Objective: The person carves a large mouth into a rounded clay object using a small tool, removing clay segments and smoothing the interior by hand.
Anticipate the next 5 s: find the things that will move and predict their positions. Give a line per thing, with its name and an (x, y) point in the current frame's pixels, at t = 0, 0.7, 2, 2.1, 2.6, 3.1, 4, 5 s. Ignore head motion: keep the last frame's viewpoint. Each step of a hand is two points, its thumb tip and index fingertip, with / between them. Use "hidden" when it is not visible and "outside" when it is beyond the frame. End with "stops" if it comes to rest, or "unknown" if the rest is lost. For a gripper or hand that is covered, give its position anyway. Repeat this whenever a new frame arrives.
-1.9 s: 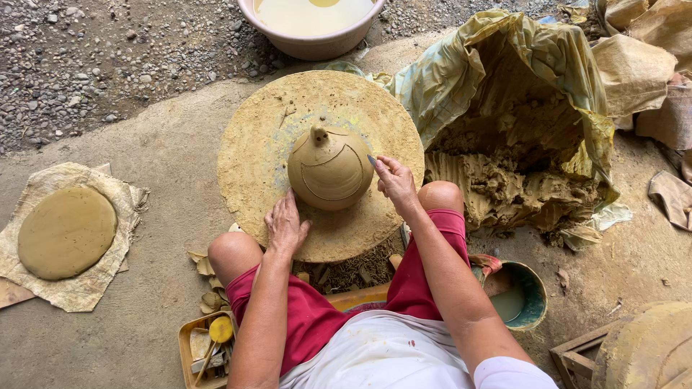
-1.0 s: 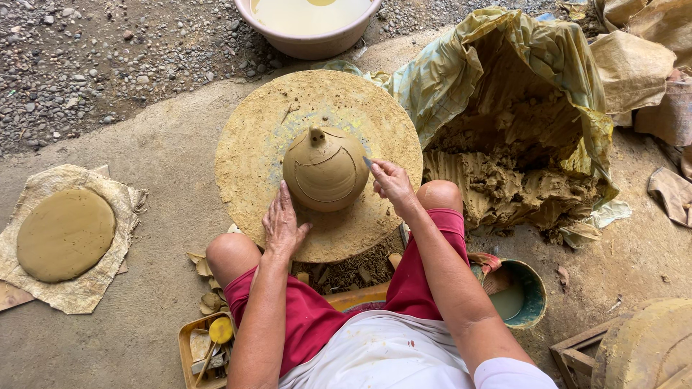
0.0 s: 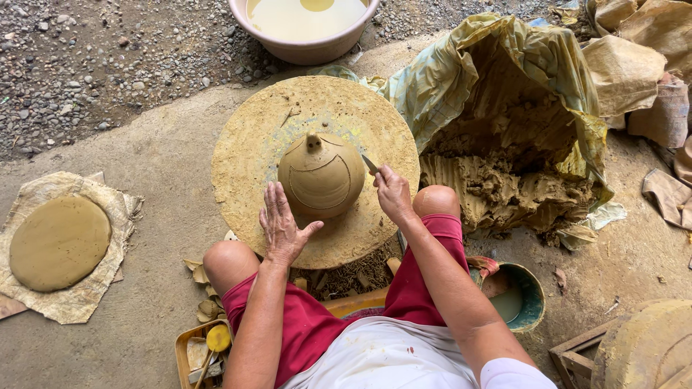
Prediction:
small carving knife: (373, 169) (357, 166) (355, 166) (354, 167) (345, 164) (346, 169) (350, 175) (359, 183)
left hand: (324, 224)/(276, 184) (337, 225)/(282, 184) (339, 230)/(289, 190) (339, 230)/(289, 190) (339, 232)/(289, 192) (345, 231)/(289, 193) (349, 220)/(300, 191) (352, 220)/(303, 189)
right hand: (378, 173)/(372, 173) (362, 167)/(370, 169) (359, 165)/(366, 169) (360, 165)/(367, 172) (357, 157)/(365, 166) (354, 163)/(365, 169) (360, 170)/(366, 173) (364, 181)/(373, 186)

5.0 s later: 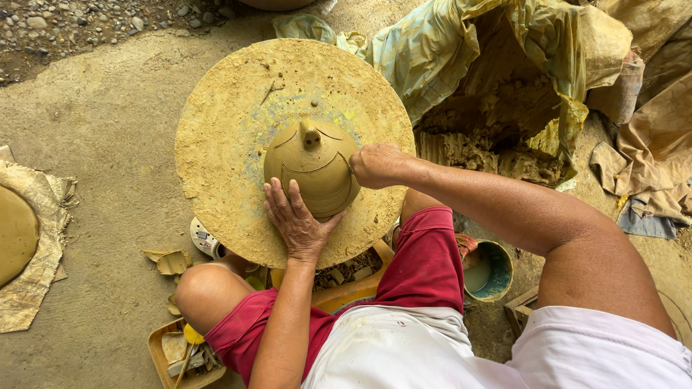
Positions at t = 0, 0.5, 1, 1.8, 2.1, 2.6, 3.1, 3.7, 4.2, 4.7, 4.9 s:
rounded clay pot with a carved face: (313, 170) (312, 168) (314, 167) (320, 162) (321, 163) (322, 161) stops
small carving knife: (351, 168) (353, 174) (356, 175) (366, 173) (366, 175) (367, 187) (372, 187) (379, 175) stops
left hand: (344, 210)/(292, 182) (346, 208)/(293, 181) (350, 205)/(295, 181) (352, 206)/(302, 173) (355, 204)/(303, 174) (358, 201)/(305, 174) (358, 202)/(310, 171) (341, 203)/(281, 158) (345, 203)/(285, 159) (346, 211)/(287, 160) (346, 211)/(288, 162)
right hand: (359, 167)/(367, 171) (361, 171)/(370, 177) (362, 173)/(370, 179) (372, 173)/(380, 180) (370, 175)/(381, 191) (368, 188)/(377, 202) (374, 183)/(383, 197) (384, 172)/(392, 189) (382, 170)/(387, 186) (379, 169)/(386, 185) (371, 172)/(385, 186)

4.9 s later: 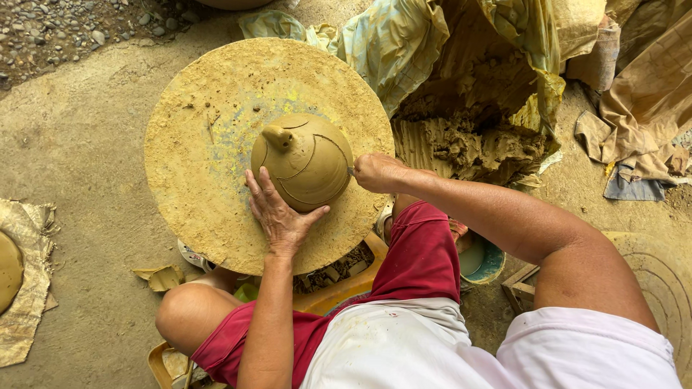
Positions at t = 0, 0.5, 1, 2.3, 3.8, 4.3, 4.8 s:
rounded clay pot with a carved face: (302, 162) (299, 161) (299, 159) (304, 153) (308, 142) stops
small carving knife: (353, 170) (350, 178) (344, 189) (342, 190) (348, 175) (349, 173) (348, 168)
left hand: (328, 210)/(260, 168) (328, 208)/(259, 169) (331, 205)/(260, 171) (332, 206)/(265, 161) (333, 192)/(264, 151) (337, 187)/(265, 156) (343, 180)/(268, 161)
right hand: (349, 168)/(365, 181) (349, 176)/(355, 194) (343, 184)/(346, 198) (345, 187)/(345, 199) (351, 173)/(349, 185) (352, 173)/(350, 182) (350, 168)/(349, 178)

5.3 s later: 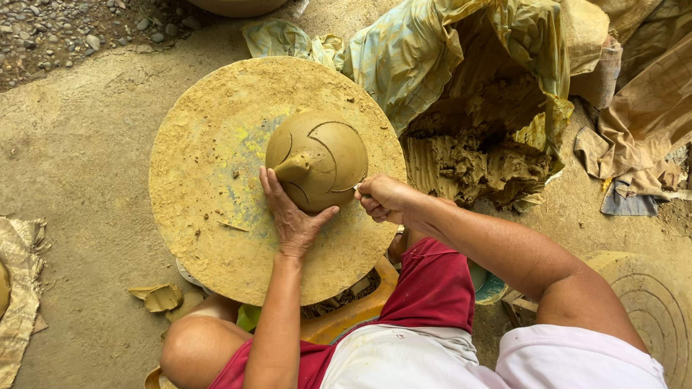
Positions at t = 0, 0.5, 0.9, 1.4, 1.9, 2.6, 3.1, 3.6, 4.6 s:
rounded clay pot with a carved face: (317, 160) (313, 157) (312, 155) (309, 154) (309, 155) (309, 153) (308, 153) (304, 151) (297, 150)
small carving knife: (357, 188) (355, 183) (355, 181) (353, 179) (353, 179) (352, 178) (346, 179) (343, 175) (336, 173)
round clay-covered pottery wheel: (278, 182) (275, 179) (271, 179) (271, 179) (271, 179) (271, 179) (270, 180) (266, 180) (260, 184)
left hand: (340, 210)/(267, 170) (342, 204)/(264, 174) (343, 202)/(265, 173) (342, 199)/(263, 174) (342, 199)/(264, 175) (343, 197)/(264, 174) (344, 193)/(265, 176) (343, 188)/(264, 177) (341, 180)/(265, 182)
right hand: (360, 186)/(361, 197) (358, 182)/(357, 192) (359, 179)/(356, 190) (358, 178)/(355, 188) (354, 176)/(355, 189) (355, 178)/(354, 187) (351, 179)/(348, 191) (347, 175)/(344, 185) (339, 174)/(336, 183)

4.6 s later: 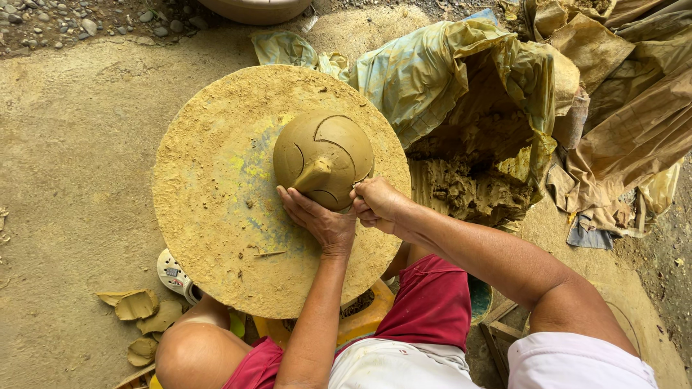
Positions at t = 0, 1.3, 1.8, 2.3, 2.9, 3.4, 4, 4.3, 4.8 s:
rounded clay pot with a carved face: (323, 161) (342, 163) (353, 174) (351, 179) (348, 184) (347, 190) (339, 199) (340, 203) (337, 206)
small carving knife: (356, 186) (411, 233) (458, 240) (453, 239) (449, 237) (445, 237) (439, 229) (410, 201) (378, 185)
round clay-covered pottery wheel: (281, 191) (298, 185) (302, 187) (299, 184) (294, 180) (295, 179) (293, 184) stops
left hand: (362, 193)/(290, 190) (367, 206)/(295, 183) (381, 209)/(371, 205) (371, 216)/(364, 218) (352, 223)/(339, 216) (330, 222)/(327, 216) (328, 240)/(269, 208) (354, 261)/(284, 208) (339, 263)/(283, 202)
right hand: (358, 187)/(356, 196) (416, 243)/(407, 249) (456, 246)/(454, 242) (452, 243)/(450, 239) (448, 242)/(447, 237) (444, 240)/(442, 236) (441, 240)/(438, 229) (419, 211)/(415, 205) (382, 177)/(383, 187)

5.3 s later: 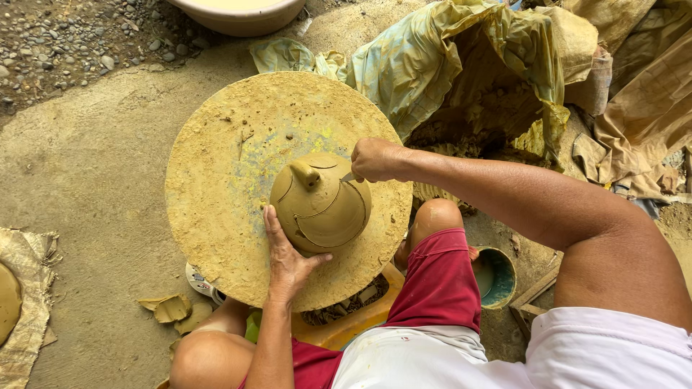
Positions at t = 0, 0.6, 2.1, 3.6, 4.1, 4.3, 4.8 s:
rounded clay pot with a carved face: (320, 201) (321, 196) (324, 190) (329, 172) (331, 165) (331, 163) (326, 158)
small carving knife: (350, 176) (345, 168) (341, 164) hidden hidden hidden hidden
left hand: (331, 258)/(269, 207) (332, 251)/(273, 206) (347, 237)/(279, 202) (363, 214)/(295, 186) (371, 203)/(299, 186) (371, 199)/(300, 186) (374, 189)/(303, 186)
right hand: (358, 172)/(361, 182) (351, 162)/(356, 173) (352, 169)/(361, 175) (356, 153)/(360, 156) (356, 153)/(365, 158) (358, 154)/(366, 161) (358, 153)/(366, 164)

